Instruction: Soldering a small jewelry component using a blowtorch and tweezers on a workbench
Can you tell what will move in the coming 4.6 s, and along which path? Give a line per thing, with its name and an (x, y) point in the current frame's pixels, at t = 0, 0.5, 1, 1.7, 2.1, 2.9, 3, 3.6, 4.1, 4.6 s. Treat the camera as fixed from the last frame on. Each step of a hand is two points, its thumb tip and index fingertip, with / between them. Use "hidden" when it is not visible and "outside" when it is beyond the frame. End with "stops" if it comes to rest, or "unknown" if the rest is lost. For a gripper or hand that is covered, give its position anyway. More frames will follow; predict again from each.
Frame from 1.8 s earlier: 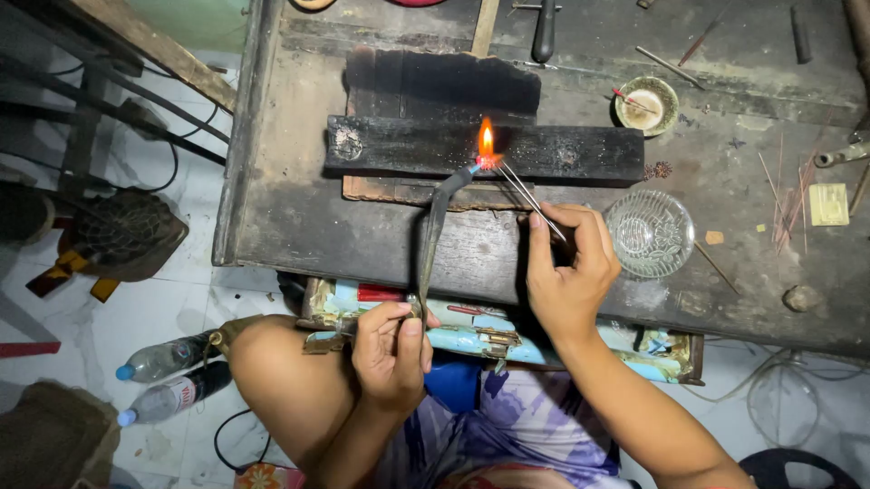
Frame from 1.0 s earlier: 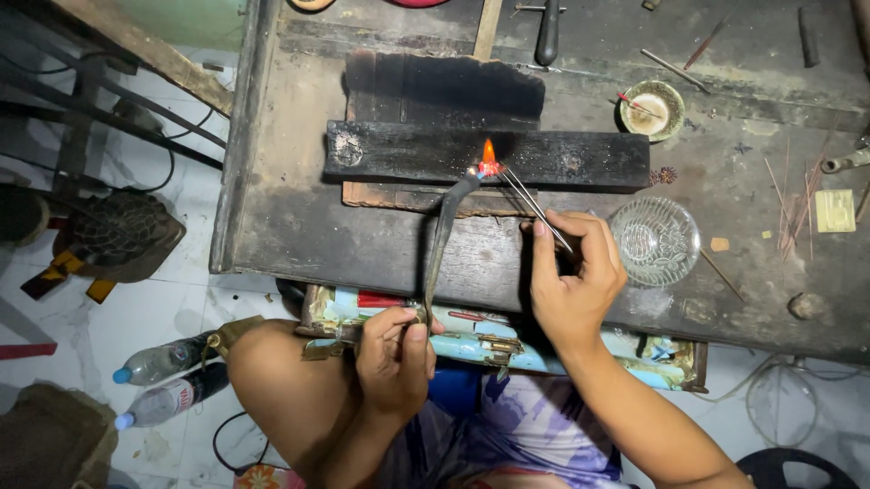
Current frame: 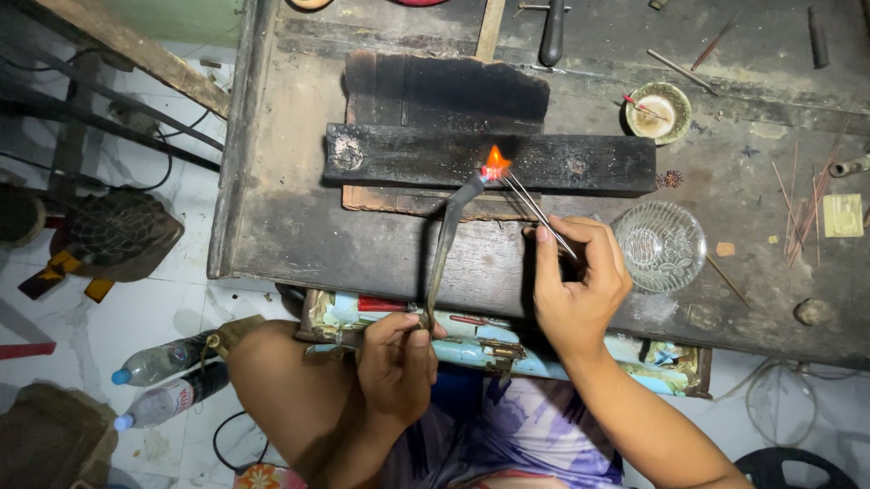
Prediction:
metal blowtorch: (439, 262) (438, 262) (365, 268) hidden hidden hidden hidden hidden hidden hidden
steel tweezers: (537, 213) (543, 219) (551, 224) (587, 342) (600, 351) (450, 143) (446, 154) (443, 157) (442, 161) (433, 156)
left hand: (416, 336)/(414, 324) (419, 334)/(416, 320) (369, 341)/(365, 323) (192, 121)/(196, 113) (143, 165)/(142, 164) (410, 149)/(434, 141) (413, 151)/(435, 154) (430, 156)/(442, 153) (427, 160)/(443, 160) (408, 152)/(425, 154)
right hand: (549, 228)/(553, 229) (552, 232)/(555, 232) (560, 241)/(562, 241) (594, 362)/(602, 367) (599, 366)/(612, 392) (443, 415)/(440, 391) (439, 411)/(445, 393) (436, 405)/(440, 387) stops

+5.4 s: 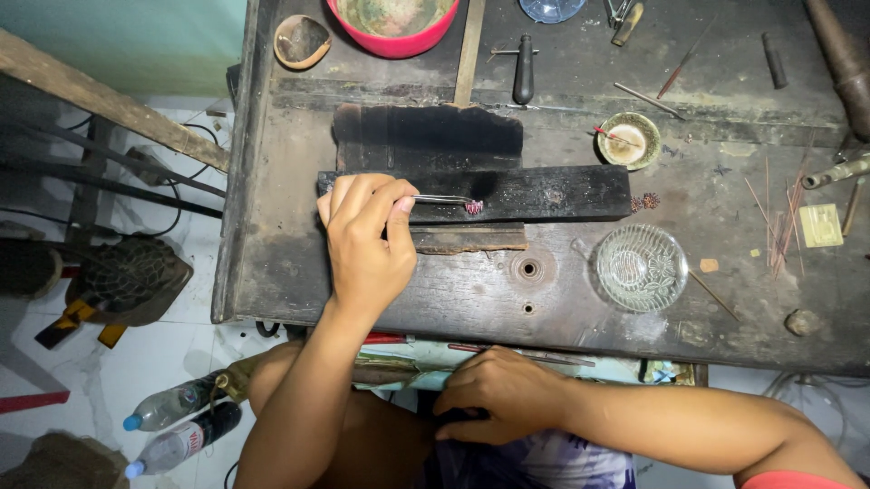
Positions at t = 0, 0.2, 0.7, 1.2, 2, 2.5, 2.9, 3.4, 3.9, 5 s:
steel tweezers: (421, 198) (421, 198) (422, 198) (422, 199) (421, 198) (419, 199) (420, 198) (421, 199) (419, 198) (423, 265)
left hand: (402, 198)/(416, 201) (402, 199)/(415, 200) (402, 199)/(417, 200) (402, 202)/(416, 201) (402, 204)/(417, 202) (401, 201)/(413, 201) (404, 202)/(415, 200) (403, 204)/(415, 200) (398, 202)/(411, 201) (421, 278)/(410, 272)
right hand: (437, 438)/(438, 419) (437, 438)/(437, 419) (437, 439)/(436, 418) (436, 438)/(436, 420) (436, 437)/(435, 417) (436, 438)/(437, 418) (436, 438)/(437, 418) (436, 438)/(435, 417) (435, 438)/(436, 418) (609, 300)/(695, 238)

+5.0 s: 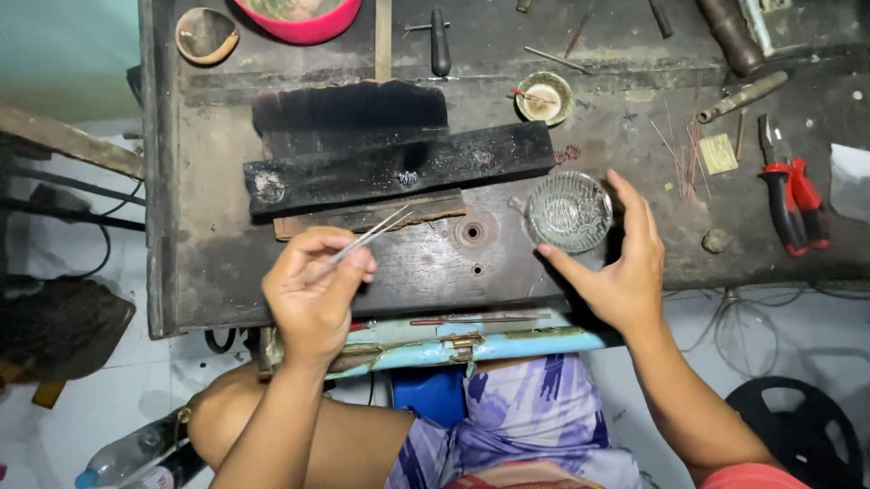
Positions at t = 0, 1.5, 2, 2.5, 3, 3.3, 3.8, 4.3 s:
steel tweezers: (363, 239) (411, 290) (404, 285) (330, 220) (346, 199) (346, 203) (351, 199) (354, 198)
ribbed glass bowl: (570, 212) (464, 261) (467, 260) (595, 198) (596, 181) stops
left hand: (362, 253)/(350, 248) (416, 287)/(409, 287) (410, 284)/(401, 282) (337, 212)/(329, 218) (357, 192)/(347, 196) (357, 195)/(348, 196) (364, 194)/(353, 196) (365, 194)/(355, 194)
right hand: (547, 247)/(611, 176) (451, 303)/(506, 228) (455, 305)/(511, 225) (572, 229)/(657, 167) (433, 307)/(443, 231) (364, 302)/(376, 209) (366, 313)/(374, 218) (364, 312)/(374, 217)

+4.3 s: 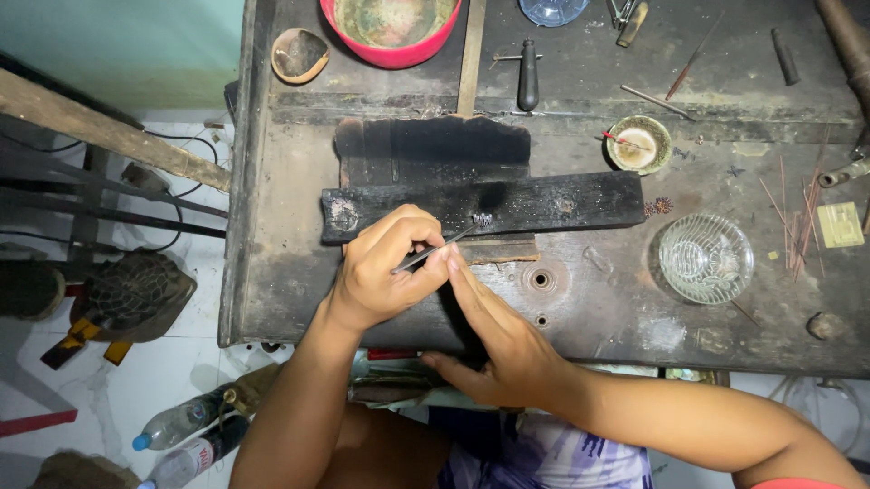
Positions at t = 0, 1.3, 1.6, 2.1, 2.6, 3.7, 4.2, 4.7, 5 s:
steel tweezers: (435, 249) (434, 250) (435, 249) (434, 249) (434, 249) (435, 248) (448, 300) (432, 292) (432, 292)
left hand: (447, 246)/(437, 245) (445, 244)/(434, 246) (442, 243)/(434, 247) (443, 246)/(433, 245) (443, 245)/(433, 246) (444, 247)/(433, 247) (447, 305)/(440, 310) (105, 237)/(100, 230) (178, 219)/(182, 213)
right hand: (427, 358)/(451, 266) (427, 358)/(450, 265) (427, 357)/(449, 266) (426, 357)/(450, 266) (426, 358)/(450, 267) (427, 357)/(450, 266) (436, 392)/(462, 389) (429, 432)/(470, 426) (432, 454)/(484, 451)

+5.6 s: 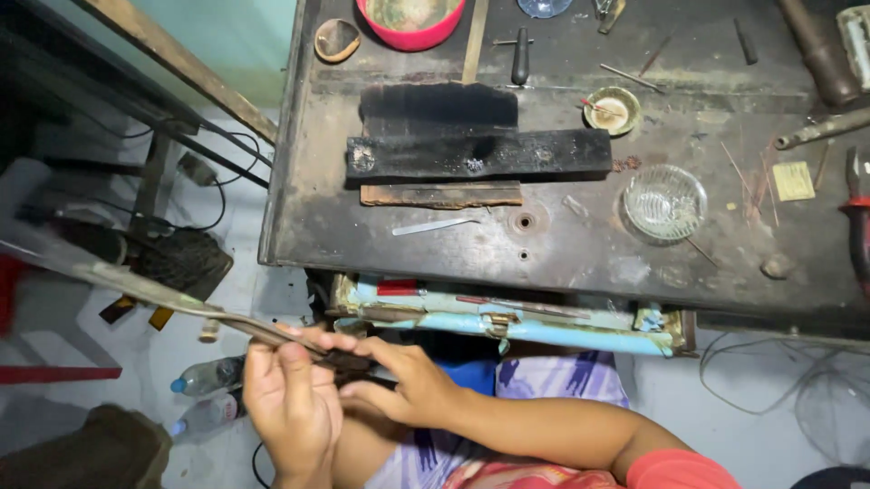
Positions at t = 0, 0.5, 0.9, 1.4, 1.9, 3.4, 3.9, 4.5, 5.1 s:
metal blowtorch: (190, 306) (397, 256) (534, 264) (512, 265) (497, 282) (418, 251) (431, 242) stops
steel tweezers: (435, 225) (435, 225) (435, 225) (435, 225) (435, 225) (470, 233) (554, 216) (548, 169) (528, 190)
red lighter: (400, 288) (400, 288) (400, 288) (429, 265) (488, 233) (395, 283) stops
left hand: (294, 344)/(299, 333) (409, 319)/(411, 299) (430, 317)/(407, 297) (425, 272)/(431, 272) (476, 216)/(495, 244) (409, 312)/(404, 297) (419, 305)/(414, 291) stops
right hand: (347, 386)/(348, 349) (450, 319)/(429, 316) (499, 343)/(484, 318) (495, 365)/(522, 310) (477, 378)/(506, 323) (439, 294)/(425, 279) (563, 252)/(563, 260) (532, 181)/(547, 172) (525, 190)/(528, 189)

